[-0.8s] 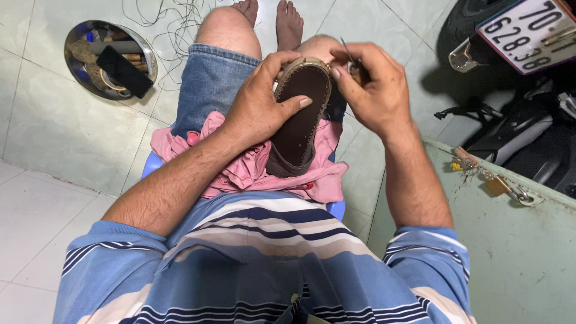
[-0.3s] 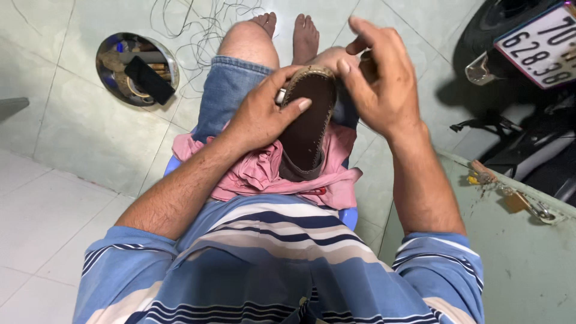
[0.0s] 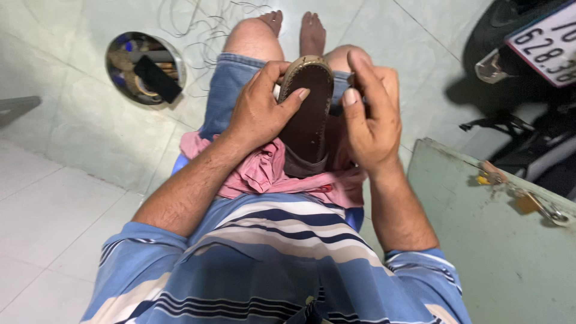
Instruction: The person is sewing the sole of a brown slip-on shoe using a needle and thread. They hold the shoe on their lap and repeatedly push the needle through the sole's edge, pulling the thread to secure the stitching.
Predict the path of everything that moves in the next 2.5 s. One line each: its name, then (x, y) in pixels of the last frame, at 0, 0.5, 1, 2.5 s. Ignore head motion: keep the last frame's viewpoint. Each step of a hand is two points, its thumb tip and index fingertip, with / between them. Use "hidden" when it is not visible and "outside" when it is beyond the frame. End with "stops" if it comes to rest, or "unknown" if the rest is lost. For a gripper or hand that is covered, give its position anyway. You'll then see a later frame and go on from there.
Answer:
wooden-handled sewing awl: (354, 82) (342, 80) (338, 62) (349, 59)
left hand: (303, 94)/(293, 72) (287, 100)/(280, 73) (300, 94)/(298, 60) (307, 98)/(306, 65)
right hand: (350, 95)/(355, 59) (324, 85)/(316, 69) (334, 65)/(323, 59) (338, 63)/(322, 63)

